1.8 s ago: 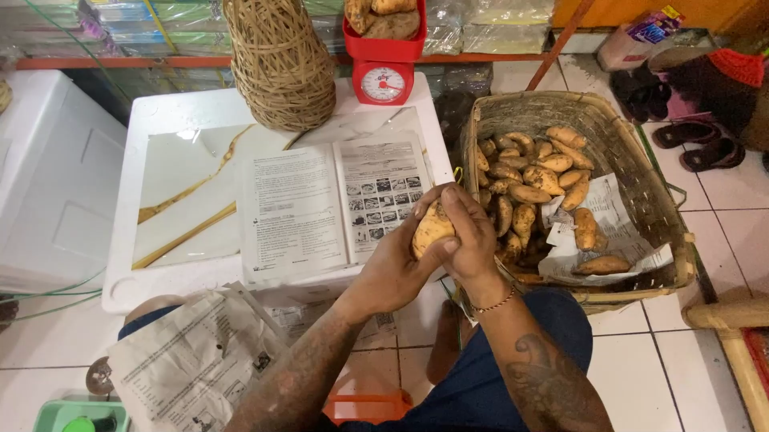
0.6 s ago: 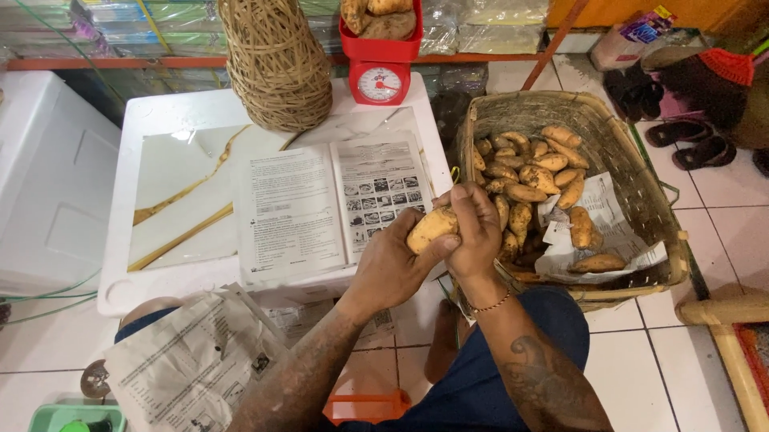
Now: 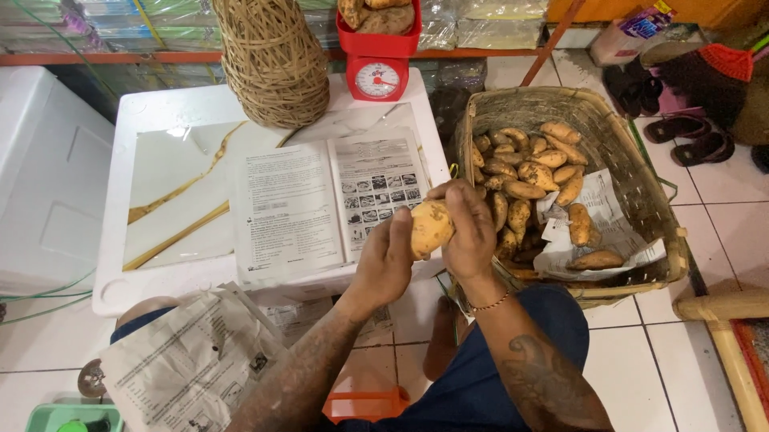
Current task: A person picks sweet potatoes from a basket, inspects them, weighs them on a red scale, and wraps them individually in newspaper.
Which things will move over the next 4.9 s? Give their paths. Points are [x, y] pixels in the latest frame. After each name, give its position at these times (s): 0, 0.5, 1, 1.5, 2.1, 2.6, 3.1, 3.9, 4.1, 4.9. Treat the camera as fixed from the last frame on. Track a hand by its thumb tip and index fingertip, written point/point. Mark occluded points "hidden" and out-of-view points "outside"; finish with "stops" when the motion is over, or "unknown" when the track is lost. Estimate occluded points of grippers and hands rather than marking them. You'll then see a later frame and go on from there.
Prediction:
elongated sweet potato: [430, 227] [433, 222] [439, 221] [439, 225] [428, 223] [430, 232] [434, 232] [437, 201] [394, 149] [397, 3]
left hand: [411, 210]/[423, 249] [419, 206]/[437, 244] [405, 201]/[432, 249] [430, 213]/[443, 230] [397, 205]/[423, 245] [421, 214]/[436, 246] [427, 200]/[440, 245] [429, 191]/[445, 193] [405, 152]/[391, 137] [403, 21]/outside
right hand: [456, 189]/[435, 196] [469, 188]/[439, 188] [420, 212]/[442, 178] [457, 193]/[449, 196] [411, 210]/[422, 187] [443, 198]/[434, 198] [415, 209]/[432, 215] [466, 185]/[485, 232] [457, 177]/[479, 159] [415, 246]/[412, 216]

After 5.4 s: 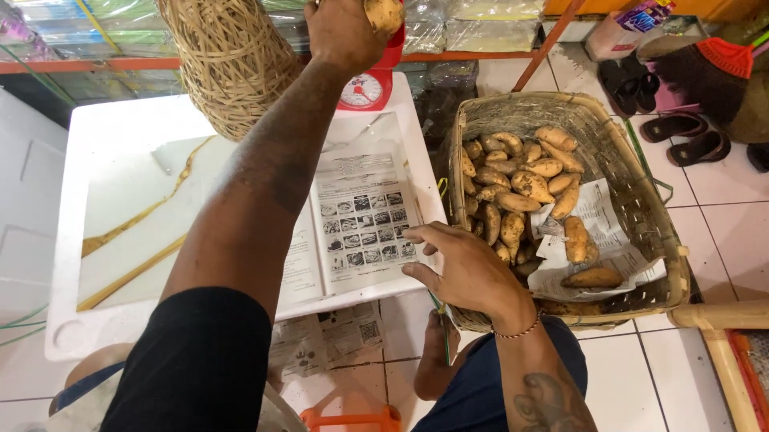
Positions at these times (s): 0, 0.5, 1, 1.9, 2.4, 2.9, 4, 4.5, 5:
left hand: [389, 35]/outside [386, 41]/[365, 0] [382, 44]/outside [463, 236]/[457, 218] unknown
right hand: [405, 274]/[404, 235] [409, 273]/[407, 236] [407, 272]/[405, 236] [414, 275]/[408, 244] [410, 275]/[405, 247] [395, 291]/[391, 261] [531, 185]/[542, 187] [522, 192]/[538, 194] [520, 188]/[542, 166]

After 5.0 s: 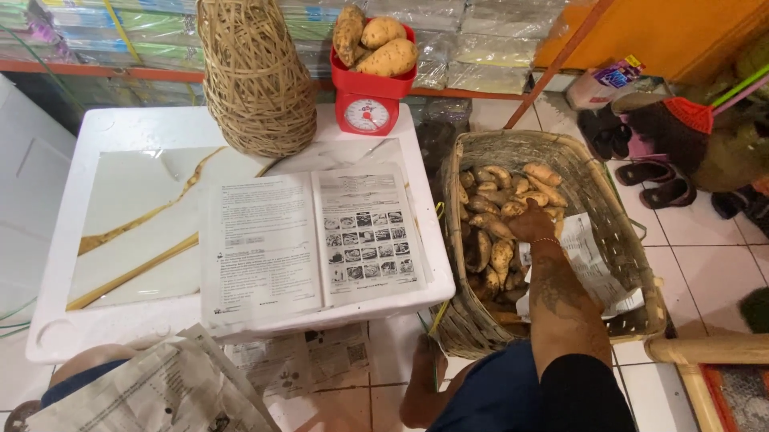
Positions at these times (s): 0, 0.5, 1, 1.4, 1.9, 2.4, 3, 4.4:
plump spotted sweet potato: [513, 210] [512, 214] [516, 217] [523, 217] [521, 218] [505, 225] [460, 260] [416, 283]
left hand: outside [416, 318]/[412, 294] [413, 319]/[409, 292] [413, 321]/[410, 293] [412, 325]/[410, 294] [417, 321]/[414, 290] [428, 242]/[422, 217] [372, 244]/[399, 252]
right hand: [508, 221]/[528, 202] [507, 223]/[529, 214] [511, 220]/[521, 217] [537, 213]/[515, 197] [529, 192]/[511, 188] [508, 182]/[479, 182] [483, 214]/[434, 192] [417, 258]/[402, 201]

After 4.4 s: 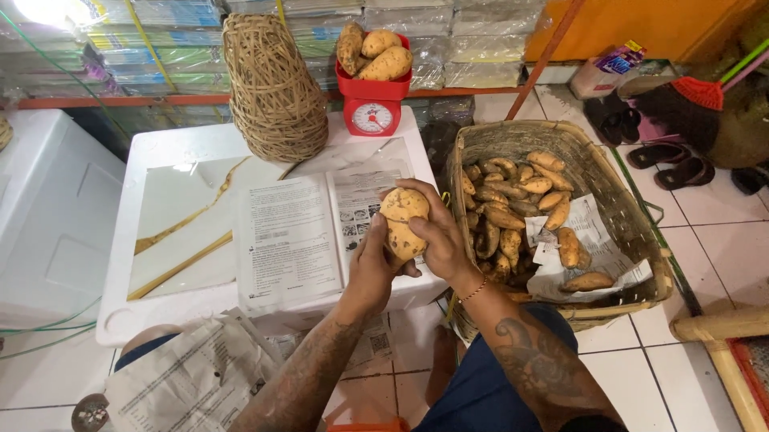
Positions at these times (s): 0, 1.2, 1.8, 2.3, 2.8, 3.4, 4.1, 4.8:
plump spotted sweet potato: [405, 223] [417, 231] [416, 238] [416, 235] [415, 238] [417, 234] [419, 236] [430, 230]
left hand: [377, 215]/[402, 223] [392, 221]/[414, 215] [440, 262]/[411, 210] [390, 218]/[409, 215] [392, 215]/[414, 229] [431, 234]/[422, 224] [431, 242]/[424, 226] [429, 234]/[421, 205]
right hand: [415, 220]/[399, 176] [405, 236]/[405, 196] [430, 199]/[411, 207] [420, 220]/[404, 187] [424, 217]/[401, 192] [443, 209]/[407, 198] [443, 212]/[411, 203] [461, 216]/[436, 202]

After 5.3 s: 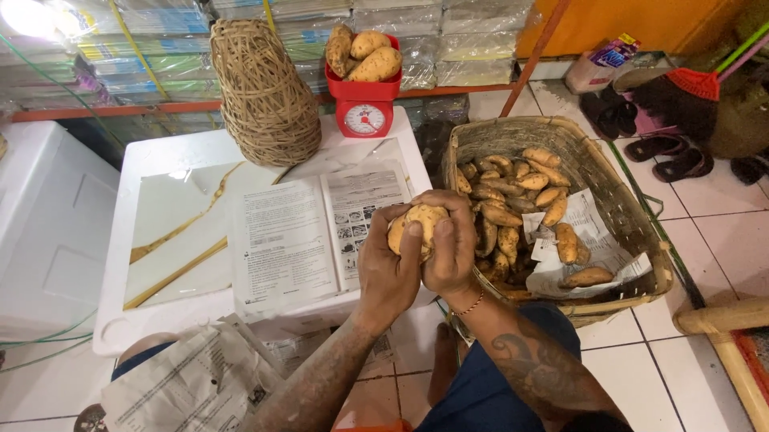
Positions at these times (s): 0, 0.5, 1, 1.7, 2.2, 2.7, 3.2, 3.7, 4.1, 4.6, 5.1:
plump spotted sweet potato: [417, 229] [420, 231] [420, 227] [419, 232] [417, 232] [419, 231] [420, 234] [422, 232] [427, 234] [428, 234] [430, 239]
left hand: [418, 226]/[411, 208] [421, 232]/[411, 212] [414, 229]/[411, 208] [415, 234]/[411, 210] [407, 226]/[408, 212] [408, 225]/[414, 210] [405, 229]/[412, 214] [404, 236]/[413, 211] [405, 232]/[416, 211] [407, 233]/[415, 213] [420, 230]/[428, 217]
right hand: [447, 219]/[426, 204] [448, 225]/[427, 206] [449, 221]/[428, 205] [449, 227]/[427, 208] [437, 204]/[420, 208] [446, 200]/[430, 204] [445, 203]/[429, 210] [447, 203]/[431, 210] [451, 199]/[434, 206] [452, 200]/[436, 208] [456, 210]/[436, 213]

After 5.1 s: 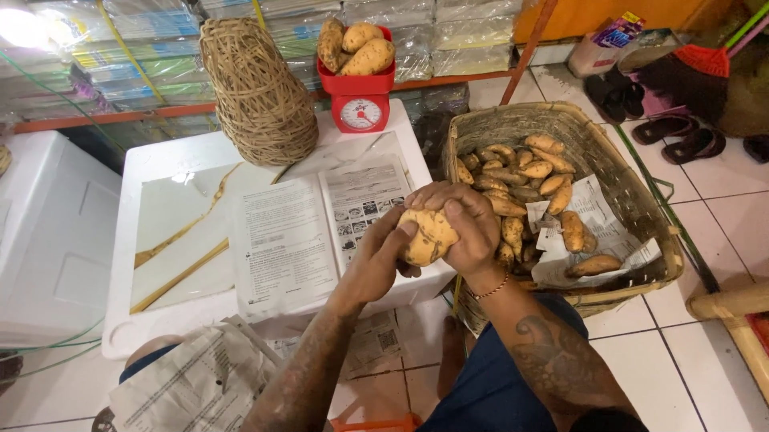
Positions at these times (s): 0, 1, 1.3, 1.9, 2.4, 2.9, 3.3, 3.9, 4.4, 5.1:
plump spotted sweet potato: [427, 235] [414, 227] [409, 224] [418, 226] [414, 230] [423, 229] [430, 228] stops
left hand: [415, 227]/[425, 213] [422, 238]/[406, 196] [406, 225]/[398, 200] [410, 221]/[403, 210] [391, 217]/[402, 209] [405, 225]/[412, 192] [405, 231]/[414, 186] [425, 241]/[413, 191] [426, 250]/[409, 193] [425, 251]/[412, 195]
right hand: [450, 204]/[431, 208] [434, 196]/[422, 205] [419, 197]/[411, 196] [428, 204]/[424, 198] [427, 202]/[415, 196] [442, 207]/[427, 200] [453, 202]/[436, 196] stops

